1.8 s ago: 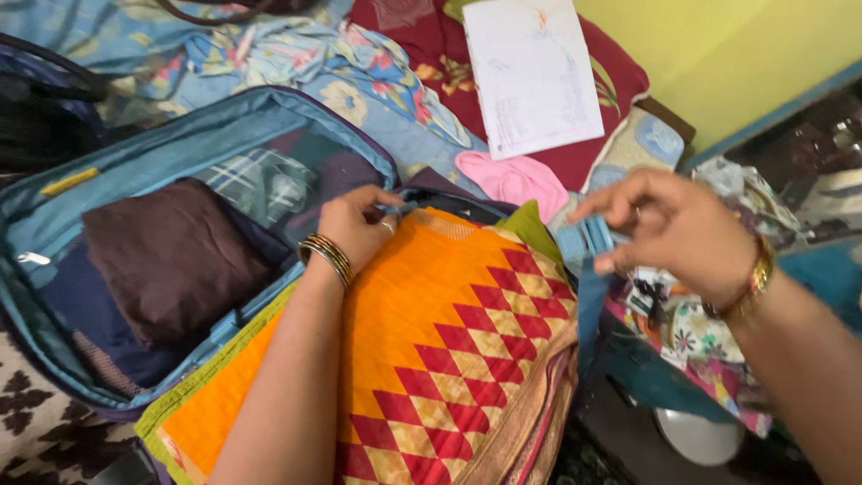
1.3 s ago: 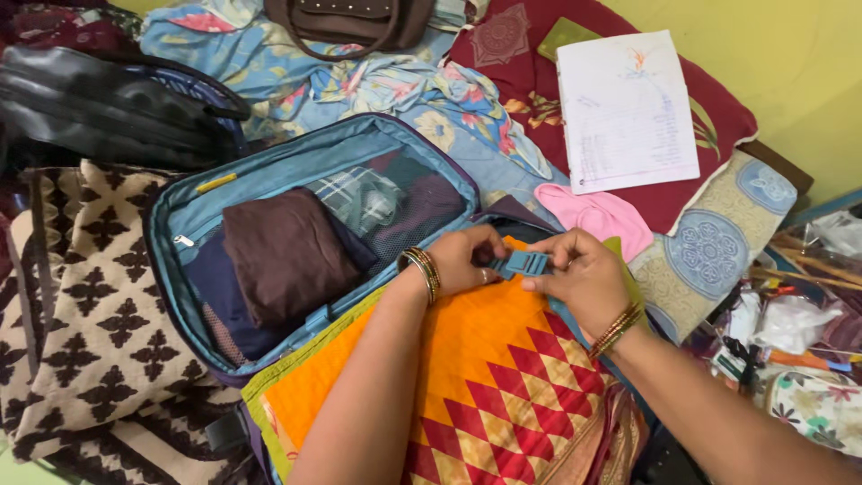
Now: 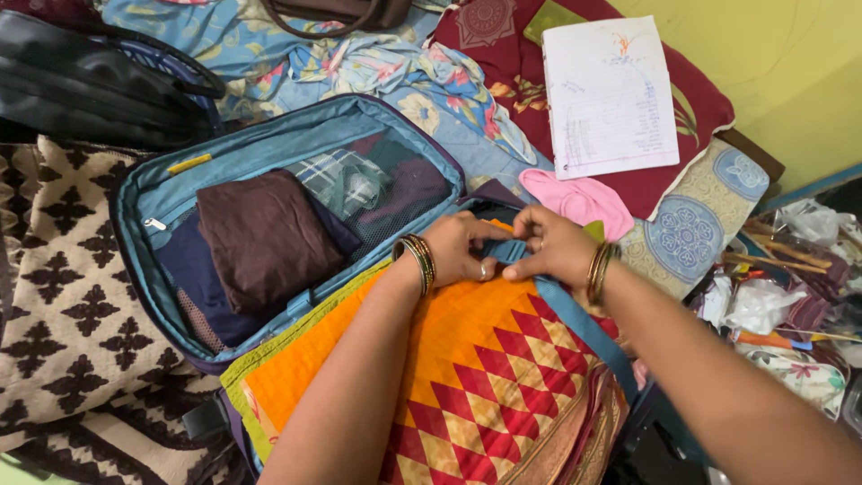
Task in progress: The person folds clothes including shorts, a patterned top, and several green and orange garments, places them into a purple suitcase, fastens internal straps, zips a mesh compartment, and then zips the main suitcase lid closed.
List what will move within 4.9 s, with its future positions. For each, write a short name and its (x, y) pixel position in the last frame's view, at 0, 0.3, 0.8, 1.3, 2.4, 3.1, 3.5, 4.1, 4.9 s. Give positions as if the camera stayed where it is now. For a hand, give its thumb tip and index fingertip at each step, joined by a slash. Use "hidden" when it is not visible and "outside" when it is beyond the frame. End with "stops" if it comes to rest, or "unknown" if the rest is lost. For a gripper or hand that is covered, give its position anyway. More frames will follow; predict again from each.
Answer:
blue buckle strap: (519, 256) (529, 270) (569, 307) (547, 267) (538, 254) (564, 265) (558, 284) (558, 271) (577, 316)
left hand: (490, 271)/(509, 237) (488, 277)/(510, 245) (560, 302)/(564, 268) (586, 334)/(574, 308) (622, 382)/(600, 355) (613, 365)/(605, 351) (633, 374)/(614, 351) outside outside
right hand: (509, 275)/(515, 237) (539, 277)/(532, 258) (571, 275)/(576, 295) (586, 262)/(568, 278) (585, 234)/(572, 253) (646, 299)/(650, 321) (632, 373)/(637, 393) (615, 366)/(643, 364) outside

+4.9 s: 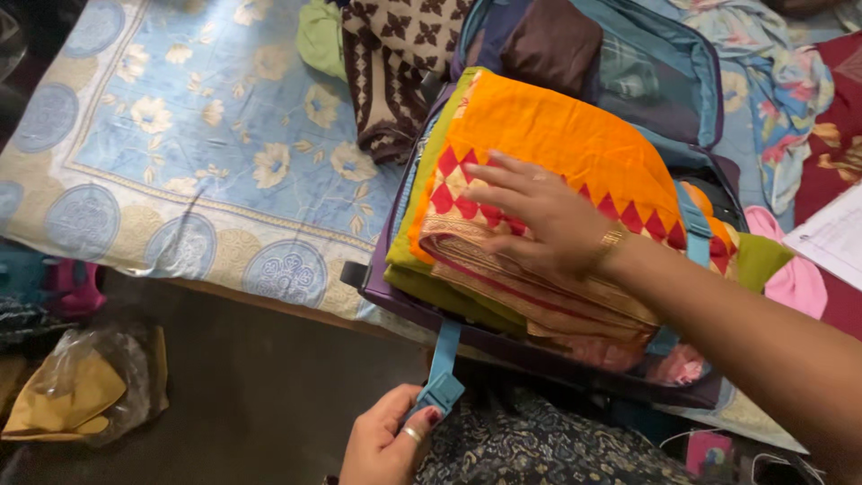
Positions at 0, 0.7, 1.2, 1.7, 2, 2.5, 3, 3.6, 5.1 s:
blue buckle strap: (442, 377) (474, 207) (476, 187) (433, 232) (477, 214) (537, 188) (507, 137) (504, 123) (495, 132)
left hand: (429, 412)/(433, 408) (465, 219)/(471, 224) (469, 240)/(475, 252) (406, 270)/(416, 273) (479, 111)/(474, 108) (537, 110)/(525, 93) (508, 112)/(513, 104) (504, 116)/(511, 107) (493, 114)/(509, 104)
right hand: (491, 249)/(472, 199) (451, 282)/(446, 266) (475, 227)/(453, 193) (471, 280)/(463, 275) (512, 245)/(505, 253) (574, 131)/(537, 97) (510, 140)/(503, 125) (512, 116)/(514, 107) (494, 137)/(509, 112)

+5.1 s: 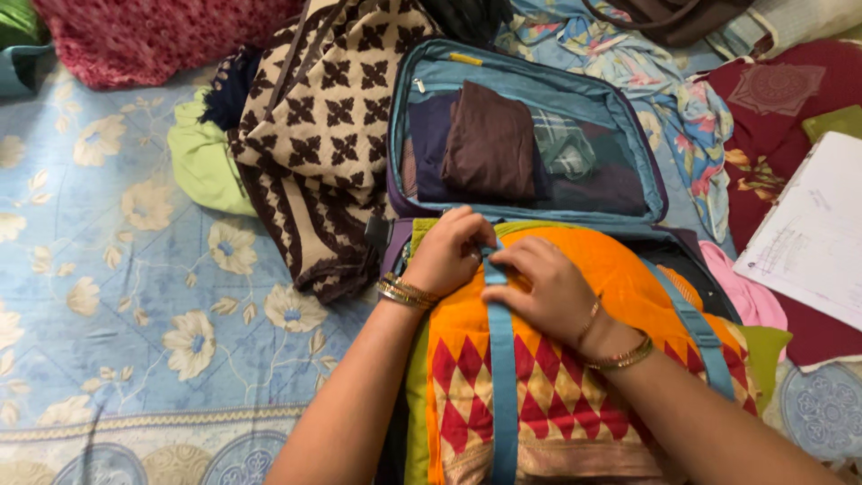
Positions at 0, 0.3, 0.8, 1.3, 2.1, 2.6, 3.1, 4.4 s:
blue buckle strap: (498, 303) (484, 311) (480, 356) (494, 385) (489, 393) (500, 420) (497, 404) (551, 332)
left hand: (468, 249)/(487, 240) (467, 256)/(471, 236) (456, 262)/(458, 234) (465, 262)/(457, 244) (452, 331)/(444, 289) (468, 286)/(465, 249) (461, 271)/(457, 236) (471, 153)/(416, 138)
right hand: (489, 294)/(499, 262) (484, 263)/(487, 263) (487, 340)/(503, 334) (499, 376)/(509, 367) (505, 334)/(497, 322) (472, 314)/(475, 325) (479, 443)/(475, 430) (512, 269)/(521, 242)

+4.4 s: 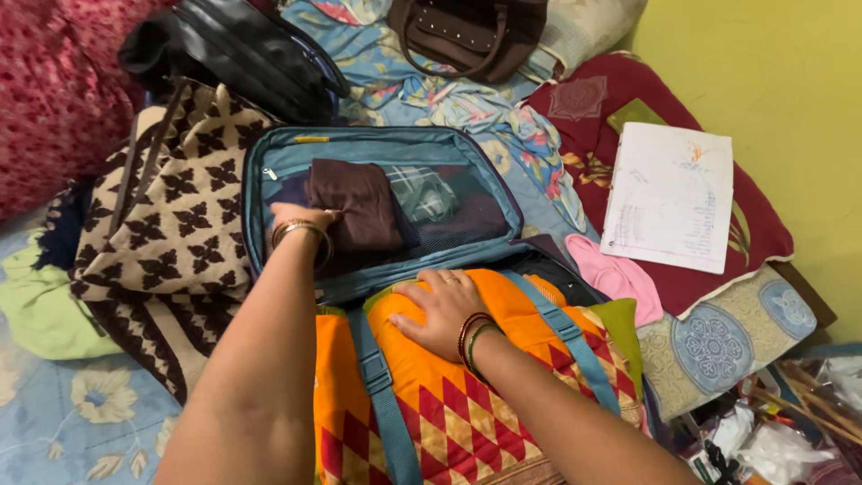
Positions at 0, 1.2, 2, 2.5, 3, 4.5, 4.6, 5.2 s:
purple suitcase with blue lining: (431, 296) (431, 296) (431, 296) (431, 296) (431, 296) (392, 268) (392, 268) (415, 277)
folded brown and navy clothes: (343, 209) (529, 288) (531, 323) (526, 318) (532, 287) (505, 286) stops
left hand: (340, 213)/(283, 210) (484, 249)/(504, 225) (515, 306)/(492, 293) (516, 303)/(503, 265) (271, 221)/(238, 208) (247, 193)/(245, 158) (247, 195)/(256, 168) (291, 169)/(286, 147)
right hand: (395, 319)/(400, 289) (557, 285)/(552, 244) (519, 296)/(508, 270) (519, 285)/(519, 270) (476, 294)/(476, 267) (263, 171)/(258, 170) (272, 170)/(266, 165) (474, 147)/(475, 144)

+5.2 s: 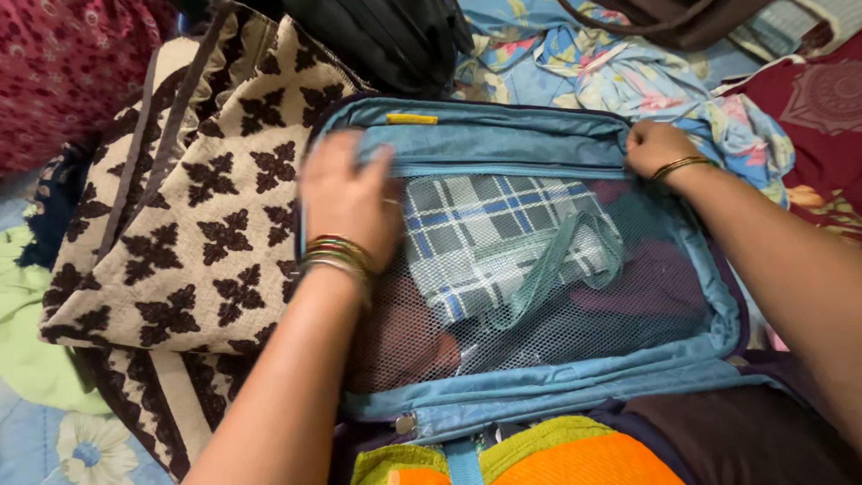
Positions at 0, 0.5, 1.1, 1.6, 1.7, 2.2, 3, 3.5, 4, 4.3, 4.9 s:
purple suitcase with blue lining: (525, 337) (507, 321) (500, 277) (510, 274) (509, 274) (514, 271) (500, 280) (494, 290) (502, 281) (501, 271) (480, 272)
green plaid pouch: (509, 245) (509, 245) (518, 226) (525, 234) (525, 239) (516, 223) stops
left hand: (387, 185)/(385, 151) (479, 209)/(466, 184) (504, 228)/(482, 215) (485, 223)/(476, 198) (484, 227)/(478, 209) (498, 167)/(469, 156) (488, 179)/(499, 169) (413, 133)/(418, 113) (477, 159)/(472, 127) (506, 185)/(496, 143) (503, 164)/(502, 141)
right hand: (632, 157)/(633, 152) (578, 160)/(569, 145) (545, 189)/(541, 162) (592, 210)/(572, 199) (593, 214)/(571, 202) (582, 167)/(570, 166) (622, 161)/(624, 146) (568, 125)/(562, 108) (560, 115)/(569, 101) (577, 110)/(598, 94) (559, 160)/(560, 151)

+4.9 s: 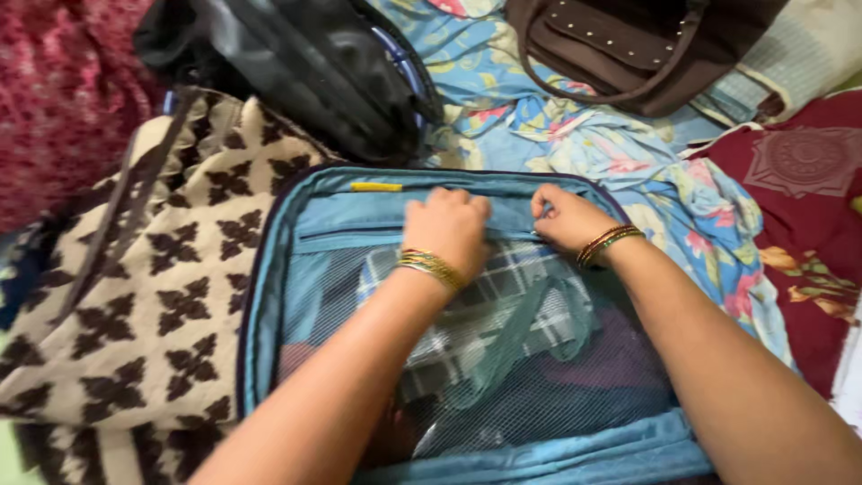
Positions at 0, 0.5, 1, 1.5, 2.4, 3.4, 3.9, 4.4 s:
purple suitcase with blue lining: (465, 344) (500, 367) (494, 380) (477, 327) outside outside outside outside
left hand: (481, 238)/(479, 215) (258, 236)/(271, 242) (302, 244)/(267, 255) (179, 222)/(134, 208) outside outside outside outside
right hand: (540, 227)/(540, 219) (294, 248)/(291, 241) (600, 253)/(638, 216) (719, 204)/(720, 191) outside outside outside (721, 433)/(677, 425)

